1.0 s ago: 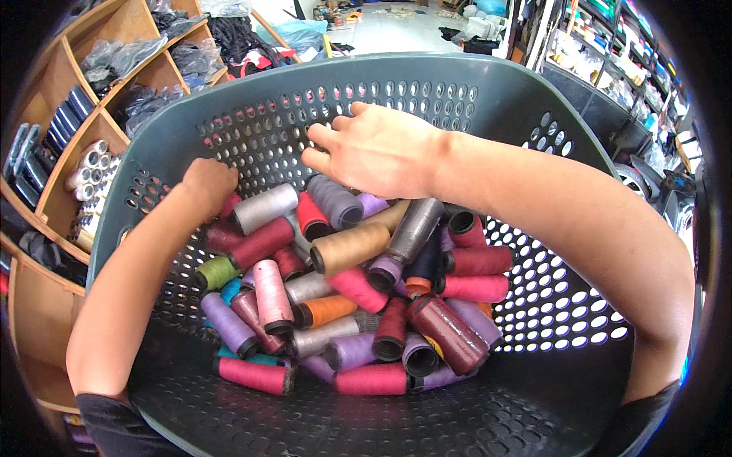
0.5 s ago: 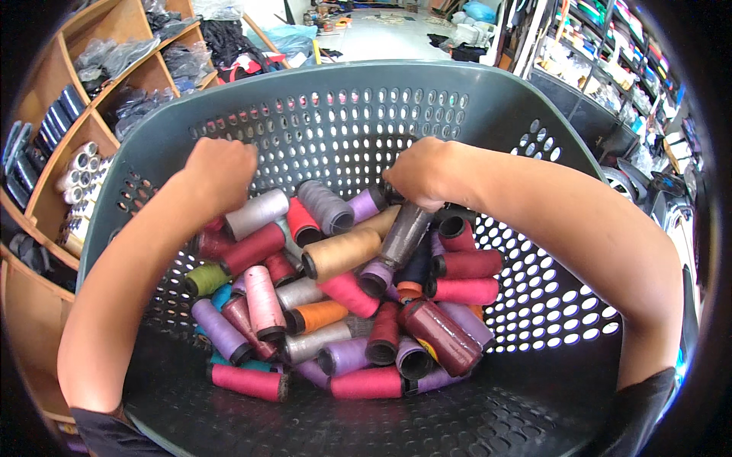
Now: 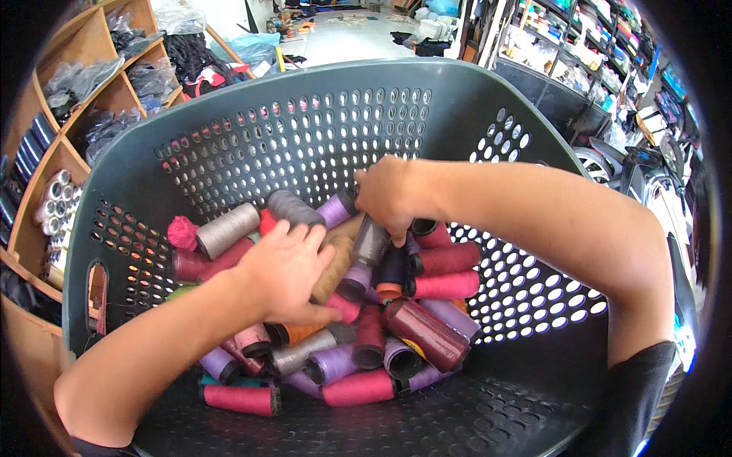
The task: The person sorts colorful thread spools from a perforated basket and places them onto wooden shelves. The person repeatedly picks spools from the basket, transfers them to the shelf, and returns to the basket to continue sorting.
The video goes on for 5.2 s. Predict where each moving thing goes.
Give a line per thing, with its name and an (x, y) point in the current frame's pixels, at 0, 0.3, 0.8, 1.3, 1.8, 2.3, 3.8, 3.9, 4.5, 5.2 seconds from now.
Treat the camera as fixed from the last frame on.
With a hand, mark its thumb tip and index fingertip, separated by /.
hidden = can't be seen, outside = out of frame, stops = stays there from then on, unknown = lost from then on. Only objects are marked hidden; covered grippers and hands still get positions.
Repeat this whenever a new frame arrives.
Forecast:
tan thread spool: (332, 268) (327, 259) (308, 261) (288, 262) (287, 262) (285, 267) (281, 272) stops
plastic-wrapped dark gray spool: (371, 240) (362, 195) (372, 225) stops
plastic-wrapped maroon spool: (427, 334) (427, 334) (427, 334) hidden hidden hidden (424, 356) (418, 351) (406, 334) (393, 316)
left hand: (323, 305)/(318, 252) (290, 290)/(306, 242) (273, 273)/(289, 247) (267, 288)/(267, 256) (297, 356)/(299, 329) (286, 346)/(298, 314) (310, 349)/(308, 329) (299, 344)/(297, 325) (275, 316)/(284, 286) (260, 365)/(267, 344)
right hand: (405, 245)/(379, 208) (397, 201)/(389, 170) (355, 306)/(357, 300) (384, 373)/(367, 367) (373, 353)/(361, 340) (376, 330)/(358, 308) (374, 334)/(358, 314) (375, 341)/(362, 327) (384, 394)/(316, 374) (359, 405)/(342, 376)

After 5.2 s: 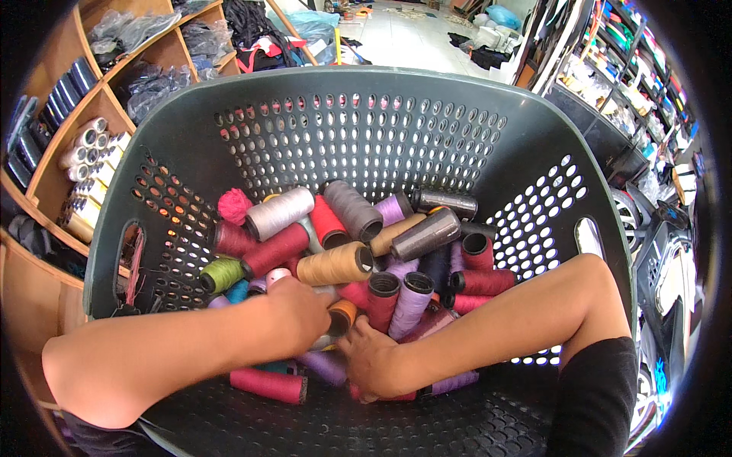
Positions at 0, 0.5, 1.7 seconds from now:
bright pink thread spool: (387, 393) (366, 392) (438, 224)
left hand: (289, 347)/(299, 328) (317, 311)/(327, 277) (320, 200)/(342, 158)
right hand: (372, 399)/(360, 368) (374, 404)/(369, 374) (401, 221)/(430, 192)

